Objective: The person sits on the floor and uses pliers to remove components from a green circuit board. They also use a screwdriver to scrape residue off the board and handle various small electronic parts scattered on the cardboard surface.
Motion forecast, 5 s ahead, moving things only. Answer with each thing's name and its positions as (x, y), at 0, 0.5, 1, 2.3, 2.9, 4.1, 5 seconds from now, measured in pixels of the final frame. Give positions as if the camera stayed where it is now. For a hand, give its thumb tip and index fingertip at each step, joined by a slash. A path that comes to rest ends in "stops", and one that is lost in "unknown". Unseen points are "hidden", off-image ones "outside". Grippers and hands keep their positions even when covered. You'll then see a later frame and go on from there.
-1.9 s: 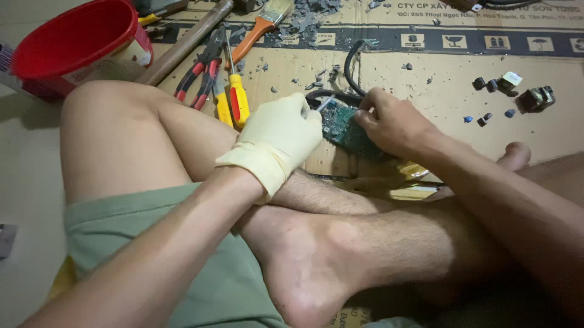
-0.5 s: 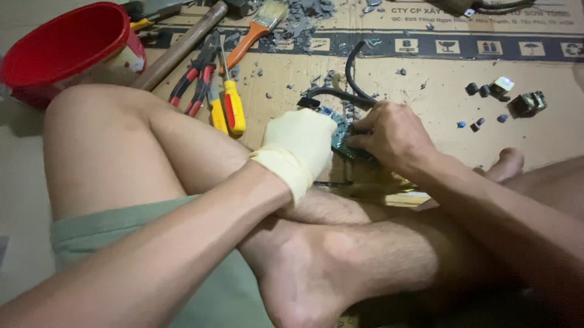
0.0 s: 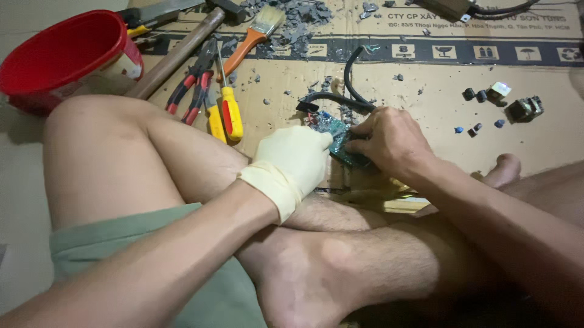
small thin screwdriver: (331, 139) (331, 143) hidden (317, 143) (324, 145) hidden (305, 134)
left hand: (319, 148)/(328, 148) (327, 148)/(331, 151) (303, 157)/(305, 164) (309, 151)/(318, 151) (315, 151)/(320, 156) (309, 145)/(312, 153) (289, 137)/(294, 144)

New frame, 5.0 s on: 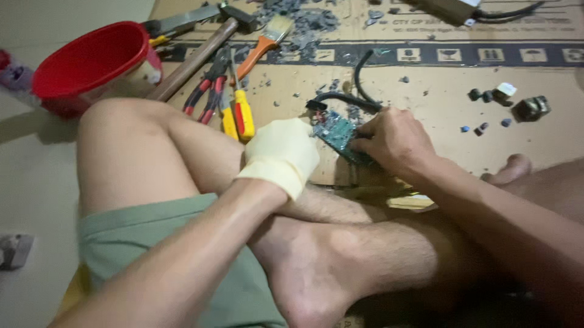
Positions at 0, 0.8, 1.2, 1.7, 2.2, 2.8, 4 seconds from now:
left hand: (299, 136)/(303, 144) (311, 140)/(313, 146) (307, 139)/(308, 146) (309, 141)/(310, 147) (304, 131)/(305, 138) (312, 143)/(312, 152) (300, 137)/(302, 137)

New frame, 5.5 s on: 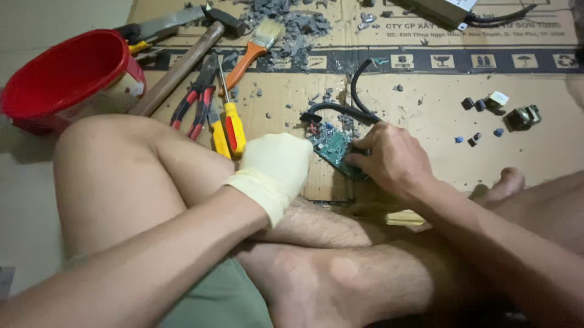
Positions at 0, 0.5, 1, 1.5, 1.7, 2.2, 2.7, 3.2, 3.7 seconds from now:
green circuit board: (335, 148) (334, 146) (334, 145) (342, 152) (337, 152) (334, 149) (338, 149) (351, 157) (341, 159)
short black cable with end grommet: (335, 107) (335, 107) (335, 107) (335, 107) (335, 107) (305, 92) (315, 96) stops
left hand: (293, 155)/(295, 163) (298, 153)/(304, 162) (307, 158)/(311, 167) (326, 145)/(326, 151) (312, 142)/(312, 148) (294, 131)/(296, 138) (319, 151)/(320, 156) (334, 141)/(335, 148) (316, 140)/(319, 144)
right hand: (351, 158)/(351, 146) (351, 159)/(351, 146) (350, 159)/(350, 147) (351, 159)/(349, 147) (352, 160)/(351, 149) (352, 161)/(351, 150) (354, 159)/(351, 149) (352, 162)/(351, 158) (348, 161)/(347, 155)

